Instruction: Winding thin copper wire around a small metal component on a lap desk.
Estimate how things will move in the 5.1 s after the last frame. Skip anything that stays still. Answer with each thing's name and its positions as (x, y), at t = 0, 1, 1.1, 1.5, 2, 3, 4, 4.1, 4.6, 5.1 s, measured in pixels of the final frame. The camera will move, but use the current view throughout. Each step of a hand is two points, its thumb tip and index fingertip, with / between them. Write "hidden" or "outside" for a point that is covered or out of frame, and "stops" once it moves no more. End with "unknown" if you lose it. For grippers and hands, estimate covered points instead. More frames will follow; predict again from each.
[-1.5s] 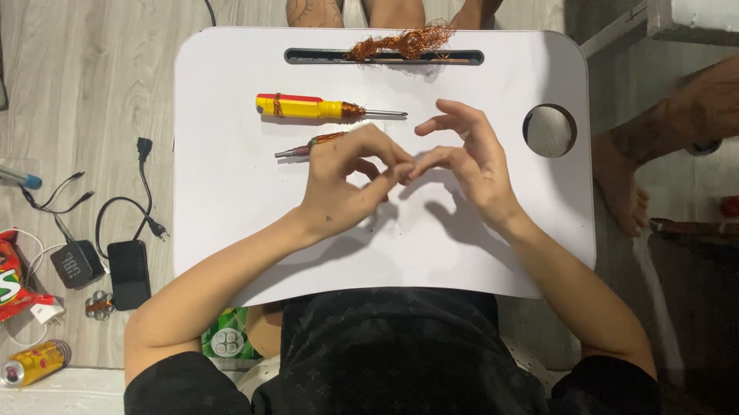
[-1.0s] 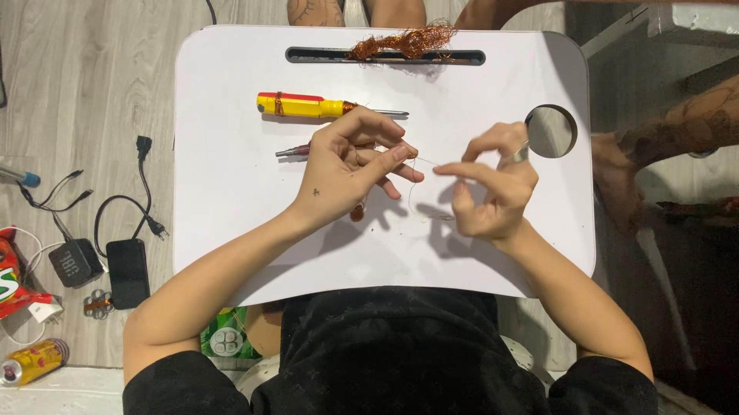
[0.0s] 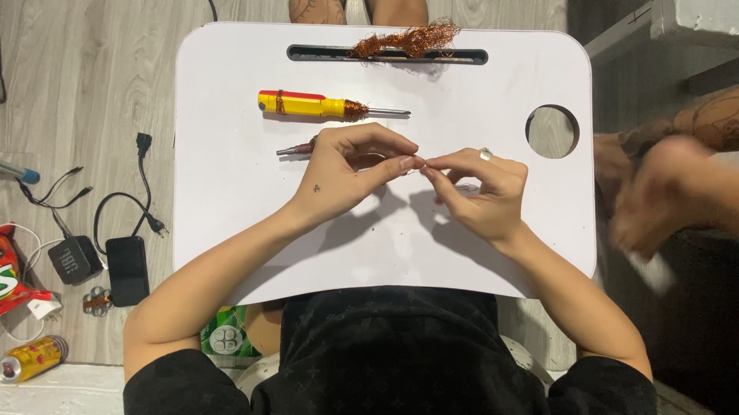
small coil of thin copper wire: hidden (411, 214) (415, 221) (431, 226) (426, 222) (432, 199) hidden hidden hidden hidden
left hand: (412, 161)/(415, 149) (410, 163)/(416, 151) (410, 164)/(414, 150) (420, 174)/(424, 148) (395, 139)/(398, 128) (391, 141)/(408, 134) (375, 111)/(392, 109) (369, 108)/(382, 117) (366, 117)/(338, 145) (361, 123)/(336, 132)
right hand: (428, 167)/(425, 164) (403, 198)/(419, 171) (402, 192)/(428, 172) (411, 178)/(425, 182) (467, 208)/(467, 212) (478, 144)/(454, 144) (487, 187)/(484, 184) (493, 173)/(490, 173) (500, 140)/(535, 201) (551, 131)/(565, 189)

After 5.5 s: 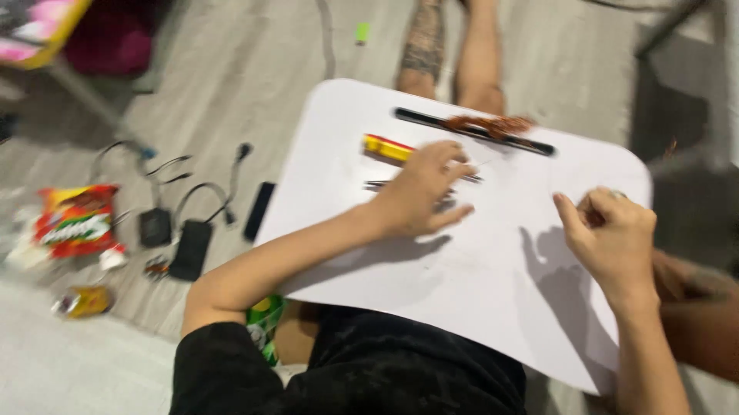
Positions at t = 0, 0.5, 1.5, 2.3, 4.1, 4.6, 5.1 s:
small coil of thin copper wire: hidden (538, 205) hidden (481, 355) stops
left hand: (468, 207)/(472, 172) (285, 264)/(286, 263) (331, 314)/(317, 315) (316, 342)/(307, 344) unknown
right hand: (566, 200)/(586, 228) (532, 247)/(550, 200) outside (553, 47)/(556, 43) unknown

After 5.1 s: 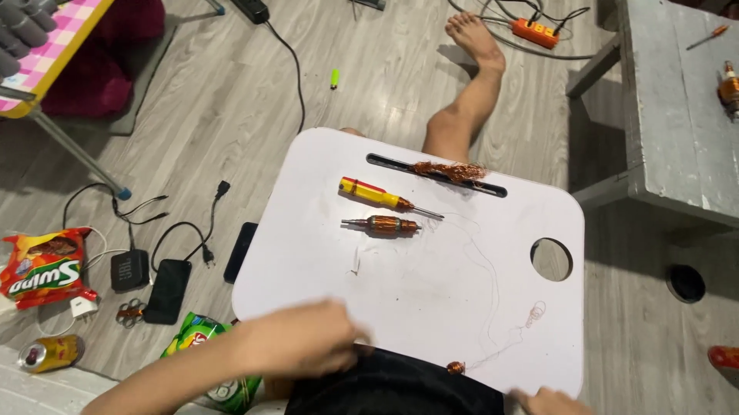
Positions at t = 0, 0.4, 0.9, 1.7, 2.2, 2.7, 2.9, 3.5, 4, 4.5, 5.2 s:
copper-wound metal rotor: (383, 225) (383, 225) (412, 217) (398, 238) (406, 241) (417, 226) (422, 219) (427, 217) (418, 199) (410, 201) (409, 199)
left hand: (345, 365)/(368, 346) (409, 231)/(422, 212) (419, 231)/(424, 215) (415, 241)/(423, 225) (420, 249)/(429, 226) (429, 249)/(439, 230) (428, 241)/(441, 231) (429, 238)/(430, 222) (425, 218)/(419, 199) (416, 206)/(414, 191) (410, 208)/(413, 192)
right hand: (522, 411)/(508, 386) (465, 252)/(469, 248) (440, 236)/(439, 203) (437, 251)/(435, 227) (431, 251)/(430, 224) (426, 242)/(428, 220) (426, 243)/(436, 211) (427, 240)/(439, 214) (436, 233)/(428, 224) (435, 241)/(422, 232) (435, 239)/(420, 229)

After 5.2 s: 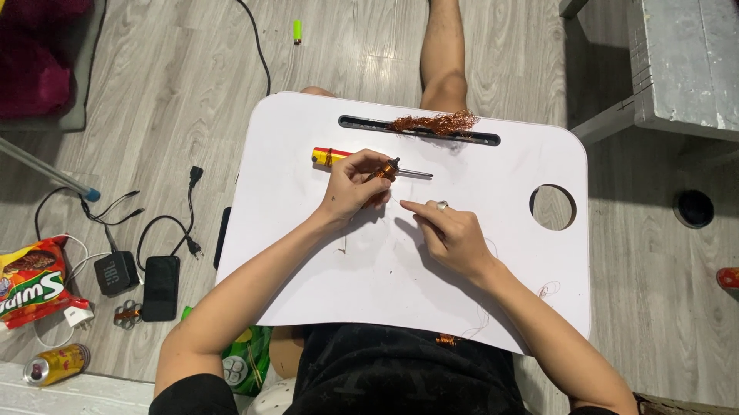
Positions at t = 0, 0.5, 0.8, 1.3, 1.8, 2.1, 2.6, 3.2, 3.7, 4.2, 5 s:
copper-wound metal rotor: (380, 179) (376, 188) (378, 183) (390, 200) (390, 197) (385, 192) (375, 174) (378, 181) (381, 190) (398, 243) (396, 228)
left hand: (391, 182)/(392, 164) (385, 173)/(392, 163) (393, 180)/(394, 165) (415, 208)/(413, 187) (413, 202)/(411, 182) (411, 195)/(407, 176) (387, 187)/(390, 159) (396, 194)/(396, 161) (391, 214)/(398, 178) (403, 261)/(418, 233) (419, 230)/(412, 217)
right hand: (420, 213)/(403, 204) (432, 212)/(412, 210) (439, 210)/(416, 210) (433, 213)/(425, 195) (407, 218)/(408, 215) (405, 230)/(405, 225) (421, 219)/(412, 217) (431, 243)/(414, 245) (436, 232)/(418, 231) (439, 216)/(427, 214) (429, 218)/(428, 222)

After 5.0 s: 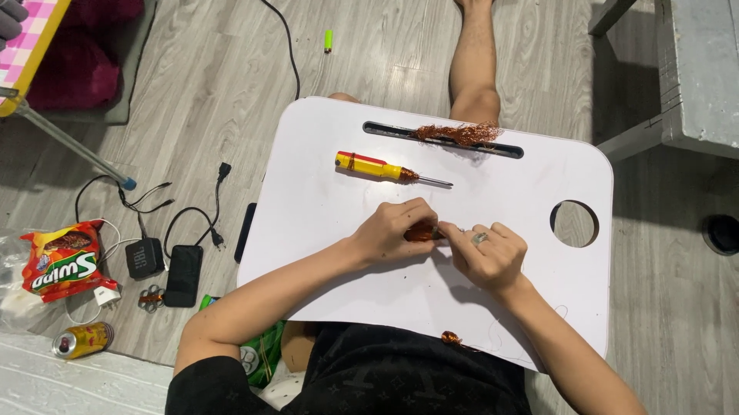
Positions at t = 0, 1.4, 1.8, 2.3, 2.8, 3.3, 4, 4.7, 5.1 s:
copper-wound metal rotor: (417, 233) (422, 217) (437, 236) (425, 203) (438, 242) (428, 215) (440, 241) (429, 212) (434, 233)
small coil of thin copper wire: (450, 337) (450, 337) (450, 337) (450, 337) (450, 337) (450, 337) (464, 307) (475, 299) hidden
left hand: (440, 236)/(433, 224) (433, 227)/(438, 211) (438, 244)/(442, 227) (431, 213)/(433, 197) (440, 250)/(453, 235) (436, 223)/(442, 206) (444, 247)/(451, 234) (431, 221)/(441, 201) (439, 244)/(451, 225)
right hand: (451, 225)/(449, 229) (451, 228)/(450, 238) (455, 217)/(457, 221) (453, 226)/(444, 225) (464, 213)/(458, 213) (450, 228)/(449, 234) (458, 218)/(452, 217) (448, 227)/(441, 229) (450, 219)/(452, 219)

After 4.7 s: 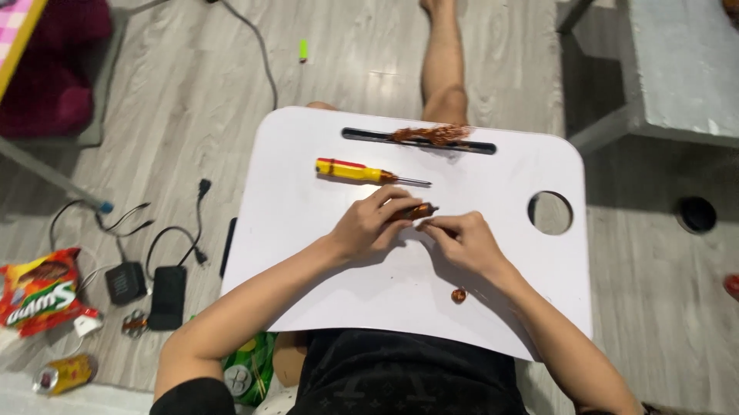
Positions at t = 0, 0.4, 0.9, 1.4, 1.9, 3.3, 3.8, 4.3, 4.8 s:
copper-wound metal rotor: (409, 213) (415, 233) (410, 217) (414, 231) (414, 234) (399, 205) (395, 208) stops
small coil of thin copper wire: (458, 295) hidden hidden hidden hidden (439, 225) (434, 220) stops
left hand: (411, 221)/(419, 201) (420, 244)/(431, 224) (413, 227)/(418, 207) (415, 238)/(426, 221) (415, 240)/(426, 226) (407, 210)/(415, 185) (411, 218)/(410, 204) (410, 220)/(396, 201) (412, 219)/(398, 199)
right hand: (429, 227)/(422, 229) (430, 218)/(432, 218) (418, 226)/(418, 226) (424, 229)/(421, 230) (422, 225)/(427, 225) (419, 230)/(417, 219) (420, 231)/(425, 210) (422, 230)/(430, 207) (422, 233)/(426, 212)

